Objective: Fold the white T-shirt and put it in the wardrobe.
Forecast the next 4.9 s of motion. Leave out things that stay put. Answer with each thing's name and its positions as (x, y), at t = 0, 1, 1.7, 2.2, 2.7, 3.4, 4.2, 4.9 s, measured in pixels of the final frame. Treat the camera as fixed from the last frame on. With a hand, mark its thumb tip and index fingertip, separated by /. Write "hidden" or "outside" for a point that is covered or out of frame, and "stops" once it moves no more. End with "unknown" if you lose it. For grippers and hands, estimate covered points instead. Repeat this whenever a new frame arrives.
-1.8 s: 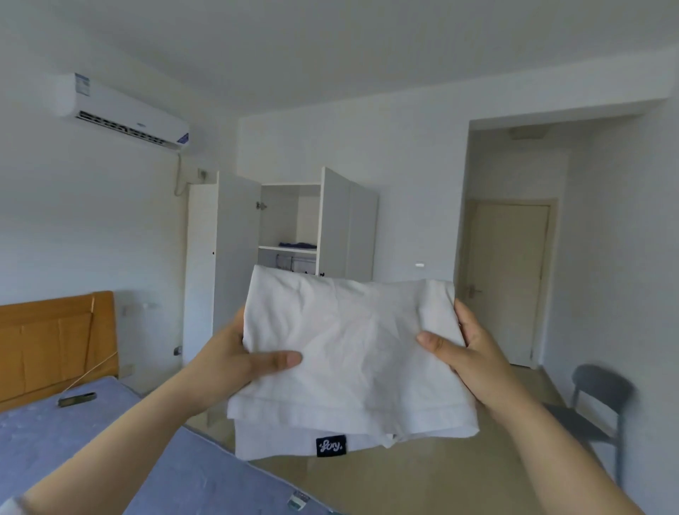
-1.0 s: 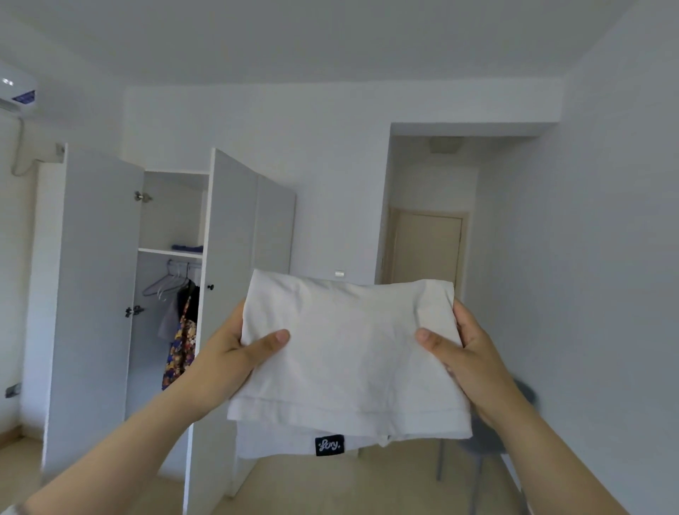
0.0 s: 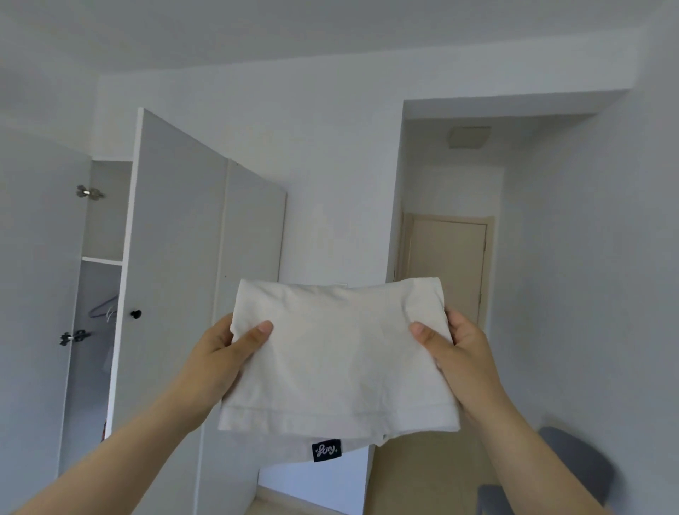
folded white T-shirt: (341, 366) (284, 297) (217, 290) (97, 293) outside outside (78, 262) (138, 256)
left hand: (266, 324)/(271, 320) (245, 278)/(242, 276) (185, 277)/(180, 277) (45, 278)/(36, 277) outside outside (44, 249)/(46, 248) (121, 245)/(125, 244)
right hand: (413, 326)/(419, 307) (320, 274)/(320, 271) (240, 268)/(240, 266) (133, 266)/(132, 264) (44, 259)/(42, 258) (17, 256)/(14, 256) (115, 247)/(113, 246) (163, 240)/(160, 241)

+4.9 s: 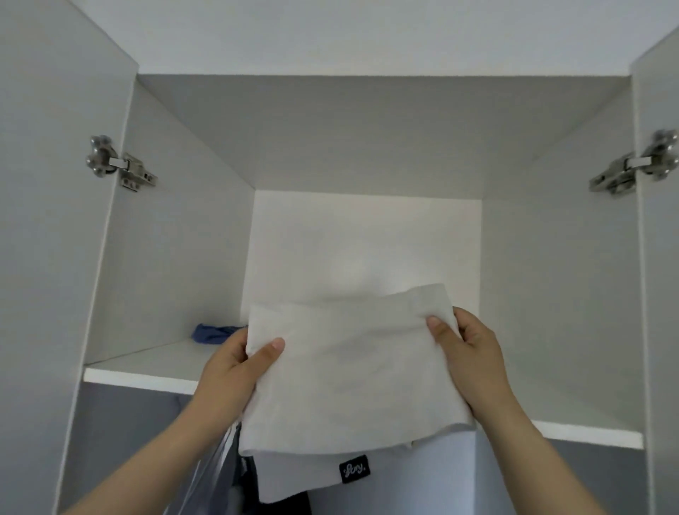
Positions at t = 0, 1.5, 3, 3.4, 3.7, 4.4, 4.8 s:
folded white T-shirt: (354, 382) (360, 373) (367, 356) (361, 345) (355, 342) (354, 340) (366, 338)
left hand: (278, 342)/(280, 335) (307, 336)/(288, 320) (342, 359)/(348, 335) (345, 349)/(348, 335) (340, 344)/(340, 330) (341, 343)/(332, 345) (363, 354)/(354, 333)
right hand: (433, 318)/(426, 322) (349, 372)/(349, 377) (372, 356)/(368, 350) (372, 345)/(365, 344) (366, 340)/(363, 339) (365, 340)/(370, 349) (386, 338)/(394, 332)

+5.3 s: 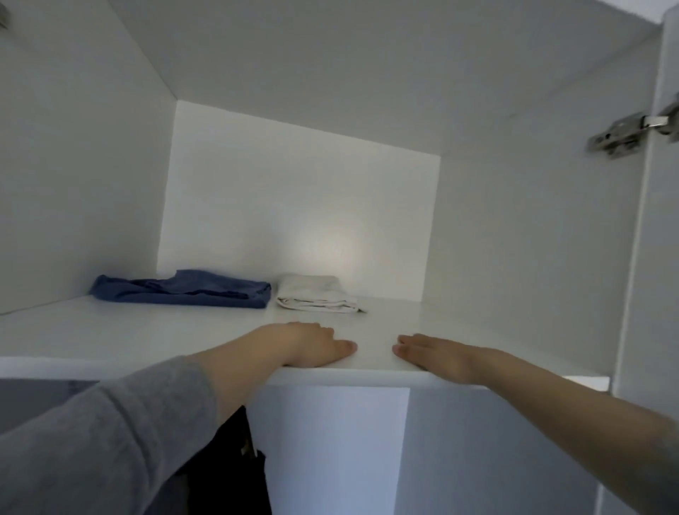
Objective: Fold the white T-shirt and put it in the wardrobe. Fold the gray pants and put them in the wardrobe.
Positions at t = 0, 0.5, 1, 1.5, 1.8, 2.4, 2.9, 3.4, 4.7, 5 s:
left hand: (356, 342)/(331, 326) (464, 385)/(442, 381) unknown
right hand: (393, 342)/(397, 333) (479, 398)/(477, 363) unknown

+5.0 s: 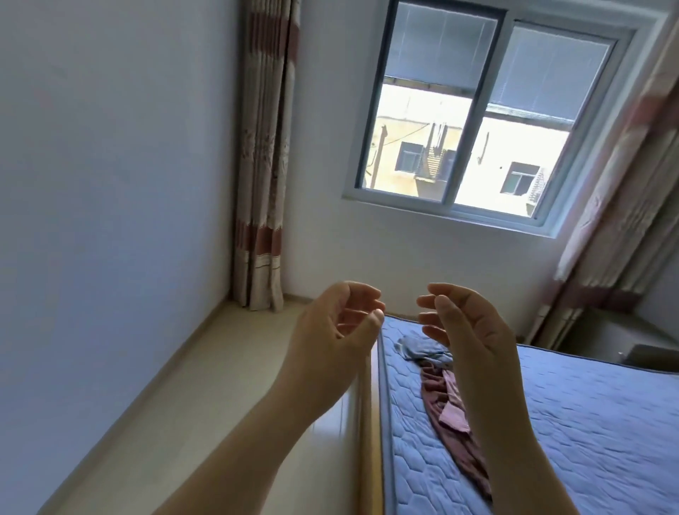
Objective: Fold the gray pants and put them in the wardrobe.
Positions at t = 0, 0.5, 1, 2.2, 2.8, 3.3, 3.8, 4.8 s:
gray sweatpants: (422, 349) (422, 349) (422, 349) (422, 349) (422, 349) (422, 349) (422, 349) (437, 361)
left hand: (382, 310)/(382, 297) (429, 265)/(432, 256) (409, 236)/(411, 230) (440, 251)/(442, 249) (447, 264)/(450, 263) (461, 281)/(464, 282) (457, 303)/(460, 304) (455, 339)/(458, 342)
right hand: (443, 301)/(428, 291) (466, 265)/(459, 259) (438, 244)/(433, 239) (460, 262)/(458, 260) (464, 278)/(461, 275) (477, 295)/(475, 293) (467, 324)/(467, 323) (462, 360)/(469, 369)

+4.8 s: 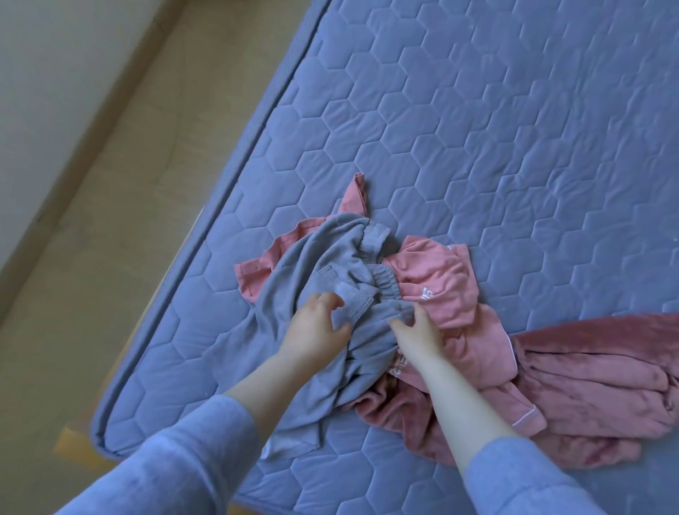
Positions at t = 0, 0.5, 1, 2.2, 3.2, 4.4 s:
gray sweatpants: (318, 324) (328, 321) (361, 358) hidden hidden hidden
left hand: (345, 320)/(341, 301) (351, 324)/(348, 296) (409, 313)/(412, 257) unknown
right hand: (393, 319)/(406, 303) (398, 323)/(397, 319) (486, 326)/(461, 297) unknown

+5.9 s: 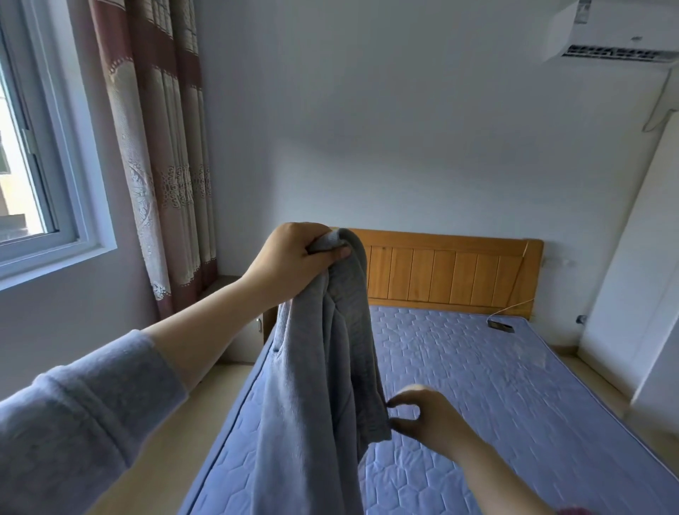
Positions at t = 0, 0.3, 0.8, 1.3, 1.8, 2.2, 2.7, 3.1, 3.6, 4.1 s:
gray sweatpants: (318, 388) (312, 394) (325, 430) (358, 428) (364, 439) (350, 429) (325, 441) (309, 433) (304, 418) (323, 418)
left hand: (344, 248)/(316, 260) (344, 249)/(315, 260) (274, 289)/(255, 308) (268, 305)/(259, 323) (298, 314)/(297, 325) (346, 333)/(342, 334) (337, 367)/(335, 341) (310, 324)/(328, 322) (277, 329)/(291, 320) (297, 331)/(311, 322)
right hand: (383, 421)/(384, 411) (365, 431)/(370, 447) (439, 400)/(467, 415) (455, 356)/(464, 356) (447, 325)/(437, 331) (377, 331)/(370, 341) (366, 345)/(351, 346) (351, 393)/(351, 377) (356, 384)/(376, 368) (373, 341)/(402, 341)

